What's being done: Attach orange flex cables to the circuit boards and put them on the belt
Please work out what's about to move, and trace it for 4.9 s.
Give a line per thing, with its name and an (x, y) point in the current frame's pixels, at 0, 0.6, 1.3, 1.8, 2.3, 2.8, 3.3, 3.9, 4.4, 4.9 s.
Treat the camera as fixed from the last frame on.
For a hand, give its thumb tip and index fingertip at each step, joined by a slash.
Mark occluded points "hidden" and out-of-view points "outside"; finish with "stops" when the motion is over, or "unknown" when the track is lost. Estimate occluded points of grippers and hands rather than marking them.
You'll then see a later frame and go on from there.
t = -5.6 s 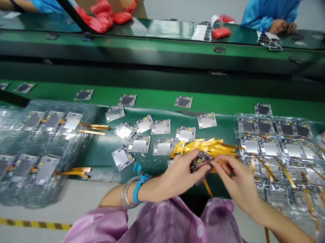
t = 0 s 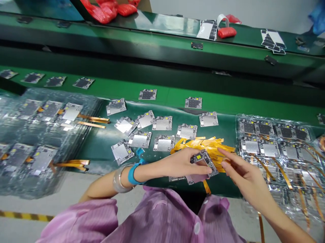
circuit board with silver shield: (205, 164) (203, 170) (205, 165) (206, 164) (206, 164) (209, 163) (224, 173) (280, 177) (254, 169) (254, 169)
circuit board with silver shield: (148, 95) (148, 95) (148, 95) (148, 95) (148, 95) (148, 95) (148, 95) (197, 101) (197, 90) (161, 138)
orange flex cable: (226, 161) (232, 190) (230, 185) (225, 169) (224, 169) (227, 169) (241, 182) (300, 229) (273, 199) hidden
left hand: (212, 171)/(209, 167) (213, 178)/(205, 178) (215, 171)/(208, 171) (215, 169)/(208, 171) (215, 170)/(209, 172) (217, 170)/(211, 171) (236, 177)/(228, 182) (201, 105)/(198, 97) (196, 96)/(193, 93) (168, 139)/(160, 136)
right hand: (223, 163)/(216, 153) (212, 171)/(213, 167) (214, 164)/(219, 165) (213, 165)/(215, 167) (216, 165)/(213, 168) (218, 165)/(218, 174) (246, 185)/(240, 179) (276, 171)/(272, 174) unknown

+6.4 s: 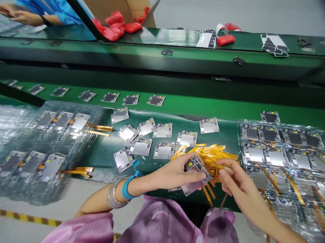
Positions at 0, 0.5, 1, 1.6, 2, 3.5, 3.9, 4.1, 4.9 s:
circuit board with silver shield: (198, 169) (199, 181) (200, 182) (199, 178) (211, 185) (282, 184) stops
circuit board with silver shield: (156, 100) (156, 100) (156, 100) (156, 100) (156, 100) (182, 118) (177, 137) (170, 157) (197, 176)
orange flex cable: (224, 197) (235, 214) (225, 196) (220, 190) (215, 194) hidden hidden hidden hidden
orange flex cable: hidden hidden hidden hidden hidden hidden (185, 156) (198, 145) (220, 175)
left hand: (208, 178)/(204, 170) (207, 188)/(203, 187) (209, 190)/(202, 189) (205, 183)/(198, 183) (222, 185)/(220, 193) (185, 123)/(179, 114) unknown
right hand: (218, 173)/(215, 169) (210, 186)/(212, 194) (210, 190)/(213, 200) (208, 183)/(210, 193) (229, 199)/(223, 192) (205, 170)/(200, 167) (183, 160)/(184, 164) (196, 153)/(193, 156) (214, 173)/(211, 175)

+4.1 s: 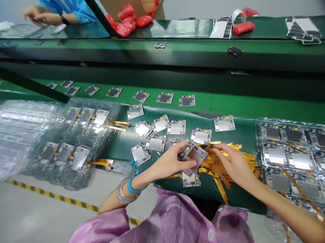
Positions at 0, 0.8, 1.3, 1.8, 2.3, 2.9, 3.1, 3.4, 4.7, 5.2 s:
circuit board with silver shield: (193, 155) (221, 177) (227, 174) (228, 182) (229, 183) (229, 183) (229, 179) (229, 178) outside outside
orange flex cable: (215, 144) (240, 176) (248, 189) (248, 196) (254, 210) (255, 214) (244, 192) (242, 191) outside outside
left hand: (199, 165)/(198, 152) (223, 187)/(215, 180) (234, 182)/(228, 177) (234, 195)/(225, 189) (233, 197)/(226, 193) (234, 195)/(224, 192) (236, 188)/(223, 185) (233, 190)/(228, 187) (219, 102)/(212, 103) (217, 106)/(216, 95)
right hand: (214, 152)/(210, 154) (235, 174)/(232, 175) (244, 181)/(243, 188) (239, 185)/(238, 193) (236, 188)/(236, 195) (235, 189)/(235, 196) (236, 187)/(235, 193) (235, 188)/(234, 194) outside outside

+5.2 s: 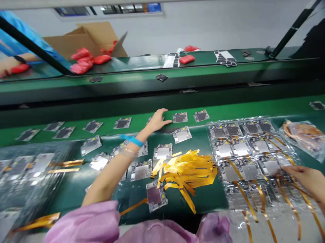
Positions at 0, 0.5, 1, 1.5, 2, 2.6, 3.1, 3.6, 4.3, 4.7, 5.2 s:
circuit board with silver shield: (180, 117) (176, 111) (135, 169) (160, 183) (160, 180) (163, 188) (165, 189) (167, 188) (186, 183) (315, 195) hidden
orange flex cable: hidden hidden (161, 169) (179, 172) (182, 202) (184, 187) (183, 189) (184, 189) (201, 187) (324, 230) hidden
left hand: (171, 121)/(169, 112) (176, 114)/(173, 113) (137, 166)/(132, 164) (160, 182)/(164, 172) (164, 181)/(166, 175) (166, 191)/(162, 187) (168, 192)/(164, 188) (170, 194)/(171, 194) (192, 184)/(192, 184) (180, 140)/(178, 139) (160, 124)/(155, 122)

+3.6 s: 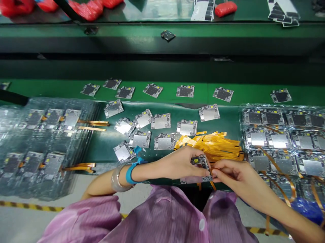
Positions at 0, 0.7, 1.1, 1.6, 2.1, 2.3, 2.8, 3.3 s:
circuit board with silver shield: (203, 167) (227, 167) outside hidden hidden hidden hidden hidden
circuit board with silver shield: (185, 91) (185, 91) (185, 91) (185, 91) (209, 92) (210, 86) (162, 137) (171, 142)
orange flex cable: (223, 173) (246, 175) outside hidden hidden hidden hidden hidden
left hand: (210, 174)/(207, 173) (235, 170)/(233, 169) (222, 119)/(215, 118) (190, 96)/(183, 94) (217, 88)/(215, 83) (211, 87)/(210, 83) (155, 135)/(147, 134) (166, 142)/(159, 142)
right hand: (211, 173)/(212, 180) (245, 177)/(238, 170) outside unknown

